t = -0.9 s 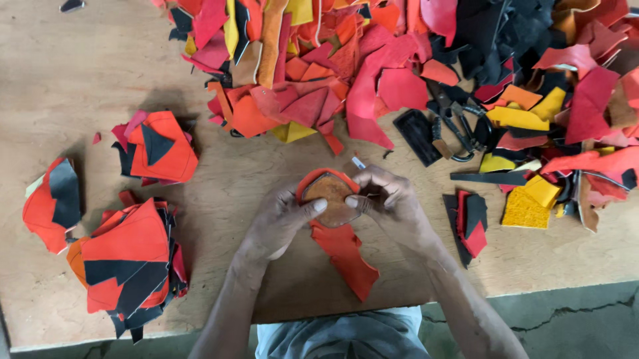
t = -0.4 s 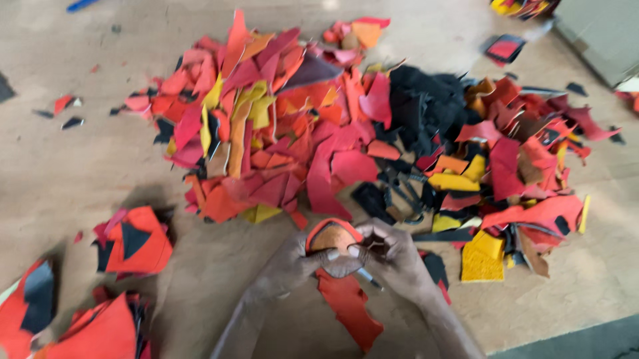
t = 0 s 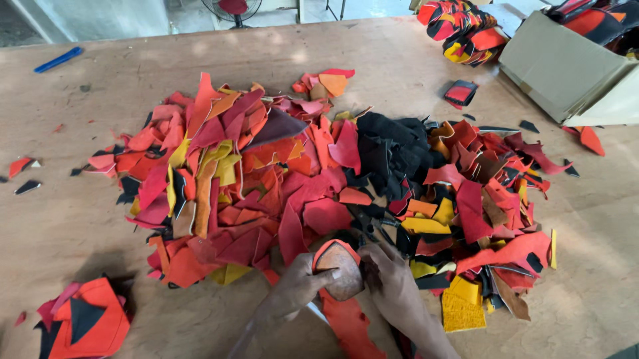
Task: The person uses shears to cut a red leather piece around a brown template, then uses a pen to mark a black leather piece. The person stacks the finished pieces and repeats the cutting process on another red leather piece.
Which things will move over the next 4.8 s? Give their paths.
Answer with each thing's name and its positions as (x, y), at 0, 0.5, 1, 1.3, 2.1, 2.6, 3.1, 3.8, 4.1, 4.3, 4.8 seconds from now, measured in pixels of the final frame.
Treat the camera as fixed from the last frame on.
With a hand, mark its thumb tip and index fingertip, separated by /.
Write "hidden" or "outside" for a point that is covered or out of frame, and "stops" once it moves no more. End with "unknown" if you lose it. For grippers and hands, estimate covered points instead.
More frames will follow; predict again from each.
brown leather template: (339, 270) (341, 255) (299, 234) (262, 224) (241, 251) (241, 260) (283, 262) (338, 239) (307, 263) (280, 281) (255, 298)
red leather piece: (341, 302) (346, 285) (318, 255) (289, 241) (280, 257) (279, 264) (311, 275) (336, 246) (307, 268) (281, 288) (257, 305)
large black shears: (377, 227) (379, 223) (382, 238) (427, 261) (313, 328) (316, 332) (342, 327) (374, 291) (370, 267) (365, 264) (357, 265)
left hand: (339, 274)/(344, 270) (342, 259)/(346, 251) (294, 239)/(298, 225) (261, 228)/(264, 218) (242, 260)/(245, 245) (244, 268)/(247, 254) (283, 270)/(289, 255) (335, 247)/(338, 236) (305, 267)/(304, 250) (279, 287)/(277, 267) (247, 303)/(251, 284)
right hand: (372, 270)/(363, 250) (387, 256)/(379, 233) (392, 267)/(405, 255) (413, 282)/(432, 278) (300, 345)/(297, 329) (305, 354)/(305, 342) (321, 338)/(324, 330) (356, 302)/(373, 314) (370, 288)/(386, 281) (365, 285)/(383, 272) (356, 301)/(365, 278)

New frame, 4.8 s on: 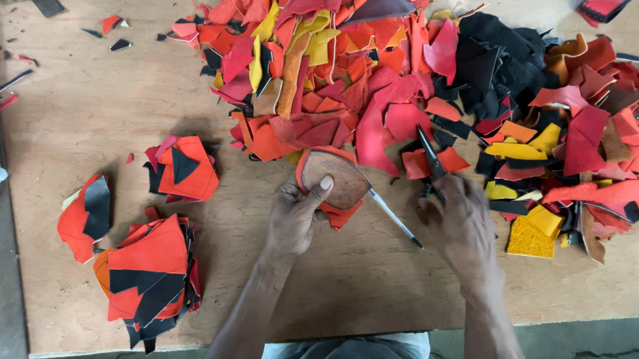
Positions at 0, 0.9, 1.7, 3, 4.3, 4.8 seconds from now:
brown leather template: (335, 178) (353, 181) (312, 184) (327, 243) stops
red leather piece: (333, 186) (355, 165) (360, 180) (325, 184) (328, 145) (327, 145)
large black shears: (436, 172) (435, 208) (437, 185) (412, 199) (377, 231) (377, 230)
left hand: (327, 182)/(329, 168) (352, 188)/(335, 151) (310, 178)/(309, 152) (331, 190)/(331, 167) (341, 152)/(340, 140) (339, 152)/(339, 139)
right hand: (425, 206)/(440, 186) (396, 232)/(410, 233) (382, 206)/(403, 202) (385, 216)/(390, 217) (359, 245)/(365, 243) (356, 243)/(365, 241)

